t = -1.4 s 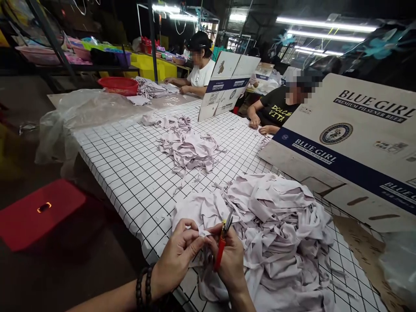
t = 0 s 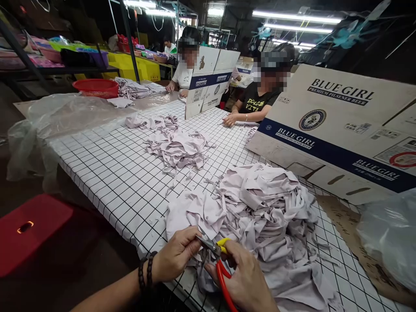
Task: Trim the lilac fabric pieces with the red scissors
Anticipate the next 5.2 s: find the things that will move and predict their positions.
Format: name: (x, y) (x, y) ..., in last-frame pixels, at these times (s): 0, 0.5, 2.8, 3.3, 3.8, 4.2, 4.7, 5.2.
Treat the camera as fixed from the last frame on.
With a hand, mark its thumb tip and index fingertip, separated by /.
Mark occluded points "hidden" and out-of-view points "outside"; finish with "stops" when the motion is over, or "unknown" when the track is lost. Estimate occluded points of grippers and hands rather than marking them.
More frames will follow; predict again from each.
red and yellow scissors: (219, 256) (218, 257) (250, 244) (251, 235) (268, 237) (248, 251) (257, 272) (253, 283)
lilac fabric piece: (195, 217) (194, 216) (240, 197) (221, 194) (194, 187) (216, 180) (228, 206) (228, 209)
left hand: (204, 240)/(202, 252) (202, 239)/(204, 253) (275, 161)/(272, 174) (246, 164)/(244, 165) (198, 153)/(186, 156) (251, 162)/(250, 161) (246, 230)/(232, 252) (242, 245)/(239, 247)
right hand: (214, 264)/(222, 263) (210, 260)/(223, 268) (226, 240)/(238, 229) (231, 228)/(235, 227) (244, 231)/(243, 230) (231, 241)/(228, 242) (247, 265)/(235, 269) (238, 274)/(227, 282)

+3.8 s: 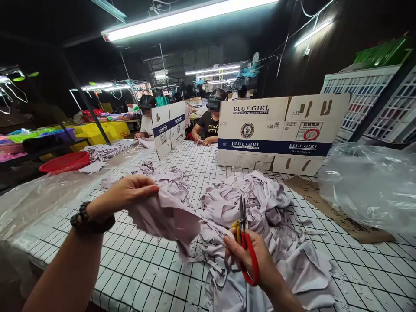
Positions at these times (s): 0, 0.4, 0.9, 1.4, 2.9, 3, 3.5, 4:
red and yellow scissors: (244, 235) (240, 258) (258, 276) (263, 293) (239, 279) (237, 279) stops
lilac fabric piece: (170, 218) (189, 205) (214, 224) (216, 226) (208, 231) stops
left hand: (162, 190)/(156, 195) (210, 180)/(207, 179) (234, 239)/(233, 268) (234, 254)/(236, 259) (214, 262)/(218, 277) stops
right hand: (223, 238)/(227, 239) (222, 255)/(224, 259) (247, 274)/(242, 287) (246, 290)/(243, 308) (233, 297)/(241, 286) (232, 295)/(240, 286) (228, 287)/(239, 283) (229, 283)/(246, 287)

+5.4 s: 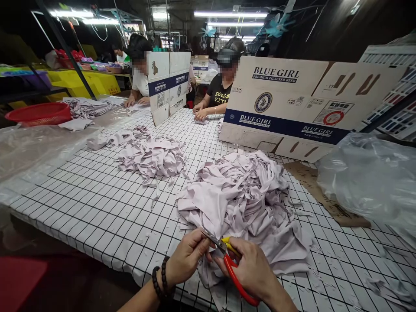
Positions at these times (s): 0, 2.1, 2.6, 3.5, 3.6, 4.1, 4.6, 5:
red and yellow scissors: (226, 251) (317, 203) (282, 212) (230, 233) (230, 230) (223, 222) (232, 228) (230, 236)
lilac fabric piece: (205, 206) (216, 188) (226, 197) (225, 200) (221, 201) (217, 196) (212, 200) (213, 204)
left hand: (210, 240)/(214, 249) (175, 133)/(189, 139) (203, 205)/(197, 207) (218, 228)/(217, 239) (215, 224)/(217, 233) (207, 219)/(210, 230) (205, 218)/(210, 225) (211, 223)/(211, 235)
right hand: (216, 256)/(231, 262) (277, 202)/(285, 203) (260, 210)/(269, 212) (213, 231)/(215, 222) (213, 230)/(217, 226) (207, 223)/(216, 221) (215, 229)/(225, 229) (222, 242)/(231, 241)

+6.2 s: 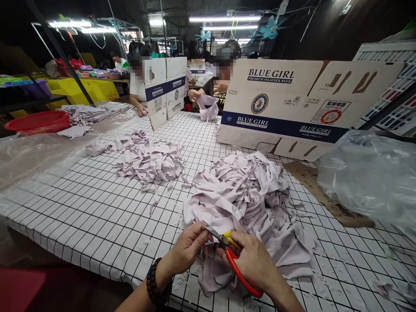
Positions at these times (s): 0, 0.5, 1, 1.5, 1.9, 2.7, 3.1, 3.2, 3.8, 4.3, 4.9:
red and yellow scissors: (228, 245) (227, 246) (242, 238) (233, 229) (263, 248) (287, 254) (278, 254) (284, 258) (261, 244) (275, 268) (226, 231)
lilac fabric piece: (211, 209) (210, 209) (213, 216) (209, 210) (211, 218) (164, 163) (158, 165) stops
lilac fabric piece: hidden hidden hidden hidden hidden hidden (243, 194) (244, 195) (232, 225) (237, 228) (215, 215)
left hand: (210, 232)/(210, 245) (209, 234)/(209, 246) (206, 231)/(209, 243) (209, 236)/(209, 247) (205, 230)/(206, 240) (171, 145)/(168, 150) (244, 189)/(239, 189) (243, 188)/(240, 190) (230, 258)/(232, 251) (235, 230)/(236, 230) (216, 236)/(220, 242)
right hand: (222, 250)/(231, 255) (222, 247)/(231, 256) (225, 239)/(235, 243) (216, 231)/(225, 230) (241, 265)/(252, 261) (264, 254)/(276, 260) (256, 258)/(268, 261) (262, 257)/(273, 263) (241, 245)/(247, 243) (254, 270)/(258, 274) (214, 234)/(215, 224)

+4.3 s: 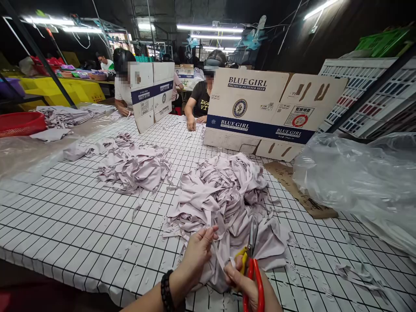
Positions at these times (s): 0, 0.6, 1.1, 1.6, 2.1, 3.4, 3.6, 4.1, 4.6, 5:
red and yellow scissors: (251, 260) (206, 229) (205, 227) (215, 243) (214, 242) (213, 243) (216, 239) (200, 205) (266, 169) (187, 195)
lilac fabric piece: (218, 225) (197, 214) (191, 209) (193, 211) (192, 212) (192, 210) (192, 210) (182, 207) (185, 197) (141, 204)
left hand: (215, 227)/(218, 228) (195, 234)/(201, 240) (187, 227)/(196, 231) (194, 230)/(195, 245) (194, 234)/(196, 246) (193, 231)/(198, 241) (192, 229)/(196, 239) (165, 221)/(172, 229) (115, 194)/(120, 203) (83, 184)/(83, 199)
right hand: (232, 264)/(237, 268) (195, 232)/(197, 223) (192, 227)/(199, 227) (210, 250)/(218, 247) (210, 246)/(217, 246) (212, 245)/(218, 252) (210, 240)/(219, 245) (192, 214)/(198, 209) (242, 170)/(253, 173) (173, 207)/(179, 202)

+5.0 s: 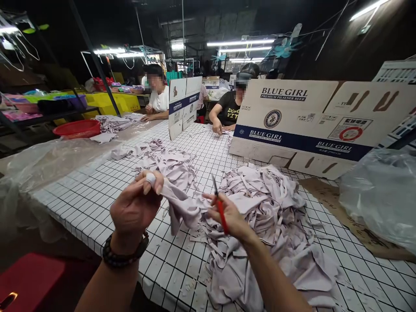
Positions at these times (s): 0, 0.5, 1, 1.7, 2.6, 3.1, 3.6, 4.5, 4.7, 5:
red and yellow scissors: (219, 203) (238, 193) (205, 263) (218, 239) (221, 213) (228, 201) (224, 203) (238, 244) (233, 243) (249, 254)
lilac fabric piece: (182, 205) (181, 192) (177, 209) (181, 204) (189, 206) (207, 216) (204, 218) (211, 216) stops
left hand: (147, 181)/(145, 193) (121, 153)/(123, 162) (196, 162)/(197, 170) (165, 216)/(158, 217) (178, 164)/(188, 165) (211, 231)/(209, 229) (214, 246)/(208, 249) (220, 243)/(226, 253) (221, 241)/(227, 257) (219, 238)/(225, 251)
right hand: (206, 212)/(211, 208) (220, 206)/(229, 199) (192, 284)/(203, 272) (203, 248)/(209, 244) (205, 217)/(214, 216) (215, 208)/(223, 209) (212, 214)/(219, 207) (220, 240)/(225, 239) (215, 245)/(220, 244) (233, 262)/(241, 256)

